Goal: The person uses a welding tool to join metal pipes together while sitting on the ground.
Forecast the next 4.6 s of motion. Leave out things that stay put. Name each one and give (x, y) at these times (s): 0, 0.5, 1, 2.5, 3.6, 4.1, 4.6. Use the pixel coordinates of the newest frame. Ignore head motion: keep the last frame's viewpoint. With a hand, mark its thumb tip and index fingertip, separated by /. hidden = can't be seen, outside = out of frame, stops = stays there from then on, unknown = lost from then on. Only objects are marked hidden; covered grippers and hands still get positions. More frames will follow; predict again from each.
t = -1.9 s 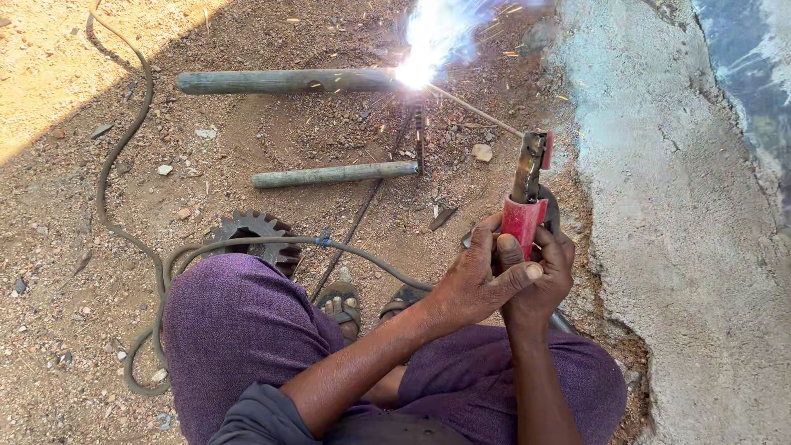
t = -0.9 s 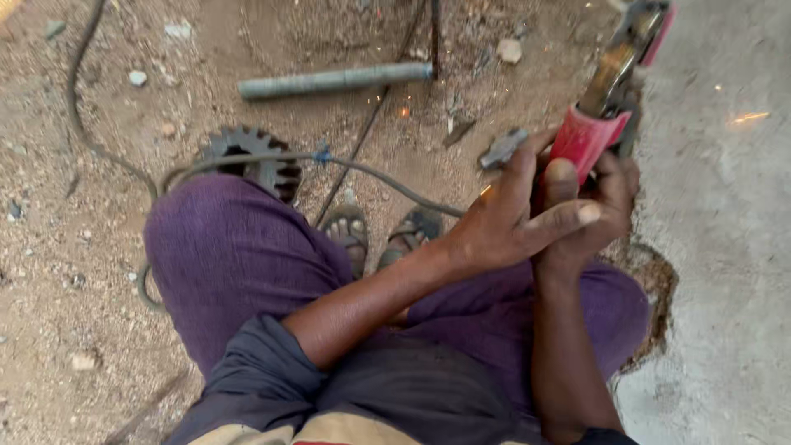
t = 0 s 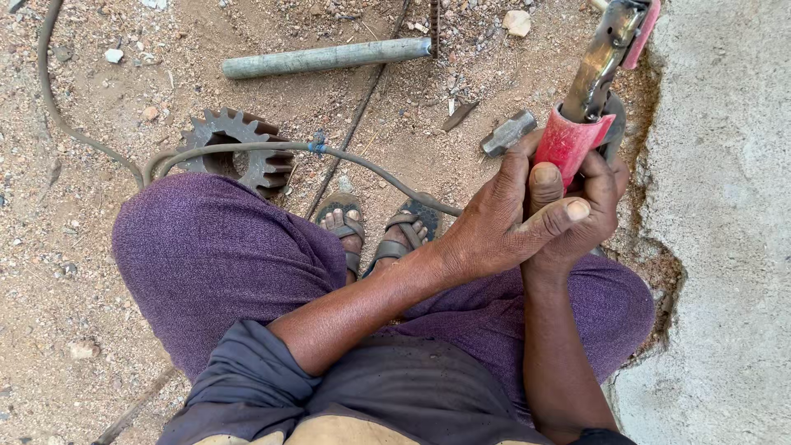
red welding electrode holder with rod: (577, 126) (575, 128) (566, 125) (561, 137) (567, 138) (565, 128) (554, 131)
left hand: (576, 214)/(540, 126) (578, 218)/(541, 124) (570, 205)/(530, 124) (574, 215)/(534, 132) (582, 217)/(540, 132) (569, 207)/(527, 123) (559, 206)/(518, 130)
right hand: (545, 170)/(561, 152) (545, 170)/(562, 155) (536, 162)/(557, 149) (537, 174)/(568, 151) (542, 174)/(575, 154) (528, 168)/(552, 153) (524, 170)/(552, 158)

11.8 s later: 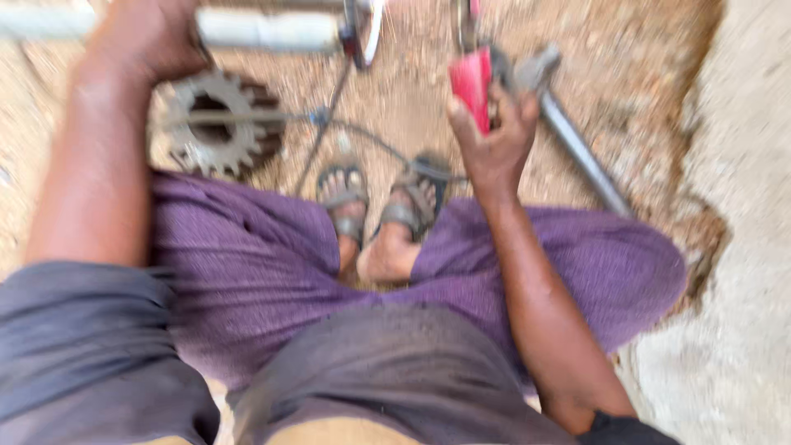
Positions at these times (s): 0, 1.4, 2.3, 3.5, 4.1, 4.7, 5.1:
red welding electrode holder with rod: (471, 77) (482, 85) (472, 87) (474, 89) (474, 88) (491, 89) (490, 90)
right hand: (452, 107)/(490, 88) (466, 108)/(479, 107) (457, 113)/(475, 107) (463, 115)/(477, 110) (463, 115)/(477, 111) (476, 111)/(483, 109) (476, 113)/(480, 111)

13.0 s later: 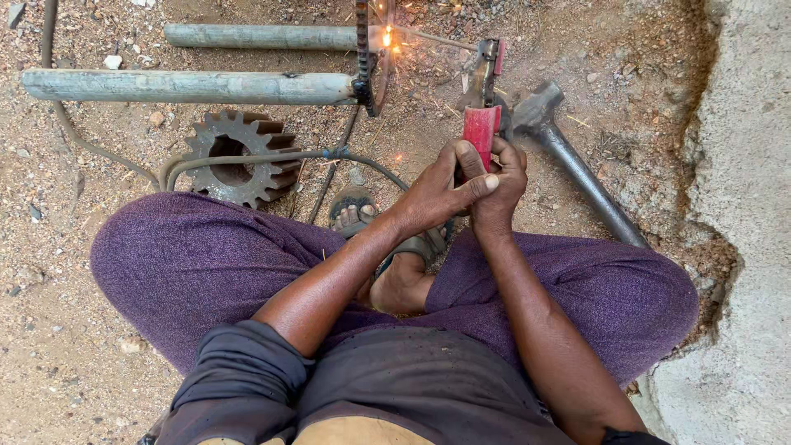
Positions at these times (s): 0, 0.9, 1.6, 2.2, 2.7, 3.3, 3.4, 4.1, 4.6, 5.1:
left hand: (493, 183)/(474, 153) (492, 184)/(470, 158) (492, 182)/(471, 155) (494, 184)/(466, 157) (495, 181)/(471, 149) (488, 179)/(460, 131) stops

